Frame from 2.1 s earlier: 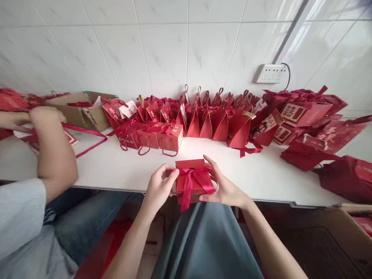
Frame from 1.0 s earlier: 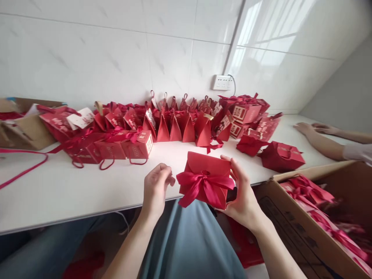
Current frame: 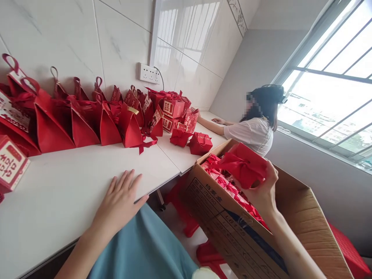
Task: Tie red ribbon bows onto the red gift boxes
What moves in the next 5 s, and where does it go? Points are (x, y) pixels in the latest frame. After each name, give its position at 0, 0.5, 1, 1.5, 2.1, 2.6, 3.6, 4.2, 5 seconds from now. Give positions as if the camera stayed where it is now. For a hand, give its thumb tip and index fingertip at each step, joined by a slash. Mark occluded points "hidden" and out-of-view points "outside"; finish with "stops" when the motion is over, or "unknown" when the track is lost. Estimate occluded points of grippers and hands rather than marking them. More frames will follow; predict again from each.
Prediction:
red gift box with large satin bow: (245, 166) (237, 177) (233, 182) hidden hidden hidden hidden hidden hidden
red printed gift box with ribbon and cord handles: (10, 164) (10, 164) (10, 164) (10, 164) (46, 170) (80, 167) (83, 166) (77, 162) (74, 173)
left hand: (144, 193)/(140, 176) (144, 193)/(139, 175) (143, 193)/(141, 176) (63, 206)/(76, 185) (24, 184)/(16, 159) (14, 149)/(12, 145) (45, 166)/(34, 160) (39, 164)/(30, 156) outside
right hand: (234, 182)/(267, 161) (234, 182)/(248, 173) (239, 177)/(239, 171) (157, 187)/(154, 183) (42, 193)/(52, 160) unknown

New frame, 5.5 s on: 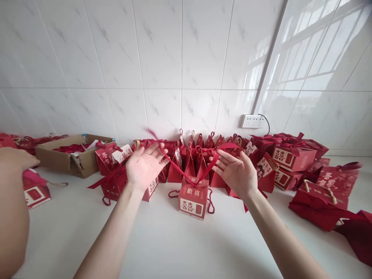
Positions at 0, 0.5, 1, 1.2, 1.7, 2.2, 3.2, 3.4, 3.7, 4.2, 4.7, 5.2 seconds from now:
red printed gift box with ribbon and cord handles: (194, 198) (197, 220) (200, 217) (200, 217) (201, 218) (197, 238) (196, 246) (195, 247) (194, 250) (191, 253) (186, 267) (185, 266)
left hand: (146, 147)/(157, 146) (163, 146)/(172, 146) (195, 197)/(192, 200) (196, 201)/(195, 199) (194, 197)/(195, 200) (189, 215)/(190, 217) (189, 212)/(189, 218) (185, 211)/(186, 215) (191, 218)/(191, 220) (171, 201)/(170, 209) (146, 192)/(134, 211) (155, 190)/(155, 180)
right hand: (237, 150)/(218, 153) (234, 148)/(213, 159) (203, 195)/(199, 198) (203, 198)/(201, 203) (203, 198)/(202, 199) (202, 217)/(200, 218) (199, 221)/(205, 223) (198, 230)/(209, 226) (198, 224)/(204, 225) (195, 240)/(214, 243) (201, 209)/(204, 213) (208, 180)/(202, 183)

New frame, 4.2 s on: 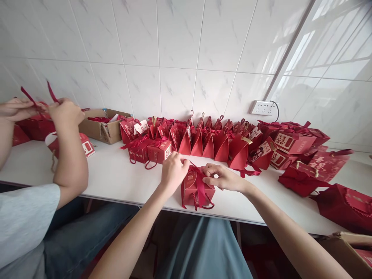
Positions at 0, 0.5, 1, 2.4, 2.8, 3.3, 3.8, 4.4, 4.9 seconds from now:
left hand: (184, 160)/(183, 165) (169, 147)/(160, 159) (175, 147)/(174, 142) (164, 128)/(160, 138) (167, 129)/(163, 128) (163, 127)/(158, 119) (162, 124)/(158, 122) (180, 129)/(180, 118) (199, 117)/(201, 115)
right hand: (202, 180)/(214, 184) (208, 161)/(210, 166) (217, 140)/(211, 145) (217, 138)/(212, 147) (210, 174)/(207, 168) (220, 160)/(220, 161) (227, 147)/(225, 154) (215, 122)/(210, 127) (206, 126)/(204, 129)

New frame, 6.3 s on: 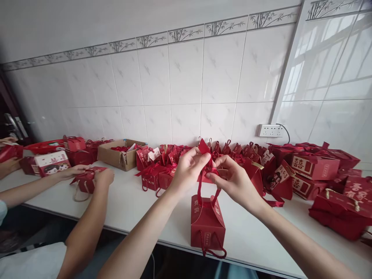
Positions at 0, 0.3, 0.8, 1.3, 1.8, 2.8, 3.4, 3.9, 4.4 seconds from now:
left hand: (209, 153)/(209, 160) (210, 158)/(209, 164) (206, 159)/(208, 162) (179, 170)/(175, 174) (164, 190)/(159, 193) (159, 211)/(153, 205) (190, 204)/(182, 214) (190, 209)/(182, 217) (189, 211)/(180, 219)
right hand: (207, 173)/(213, 169) (210, 171)/(212, 169) (214, 159)/(214, 160) (243, 168)/(247, 165) (272, 201)/(275, 197) (271, 218)/(272, 215) (222, 195)/(227, 212) (225, 211)/(233, 217) (227, 214)/(237, 220)

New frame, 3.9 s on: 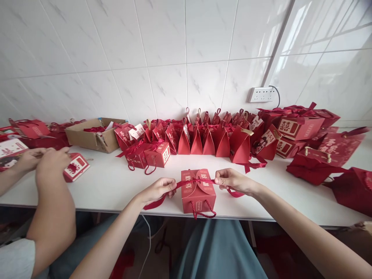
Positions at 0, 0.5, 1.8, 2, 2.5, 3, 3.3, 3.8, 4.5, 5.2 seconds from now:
left hand: (178, 184)/(172, 192) (178, 185)/(170, 193) (190, 182)/(188, 178) (198, 175)/(195, 174) (193, 171)/(194, 174) (189, 177)/(188, 170) (183, 183)/(175, 192) (186, 183)/(186, 177) (182, 181)/(175, 185) (187, 175)/(190, 180)
right hand: (214, 181)/(222, 185) (216, 183)/(225, 186) (198, 168)/(196, 173) (198, 167)/(197, 173) (197, 176)/(199, 172) (196, 175)/(197, 177) (197, 175)/(196, 180) (195, 176)/(196, 177) stops

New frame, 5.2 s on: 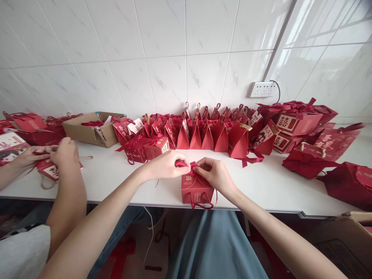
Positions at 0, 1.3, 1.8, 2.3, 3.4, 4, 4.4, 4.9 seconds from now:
left hand: (186, 168)/(189, 173) (196, 163)/(202, 165) (198, 160)/(198, 159) (191, 169)/(193, 169) (196, 165)/(195, 175) (193, 165)/(190, 176) (190, 168)/(187, 176) (184, 172)/(181, 182)
right hand: (195, 167)/(194, 169) (196, 170)/(195, 172) (196, 171)/(194, 173) (195, 168)/(196, 170) (199, 168)/(199, 169) (200, 173)/(198, 178) (212, 175)/(204, 178) (214, 172)/(214, 174)

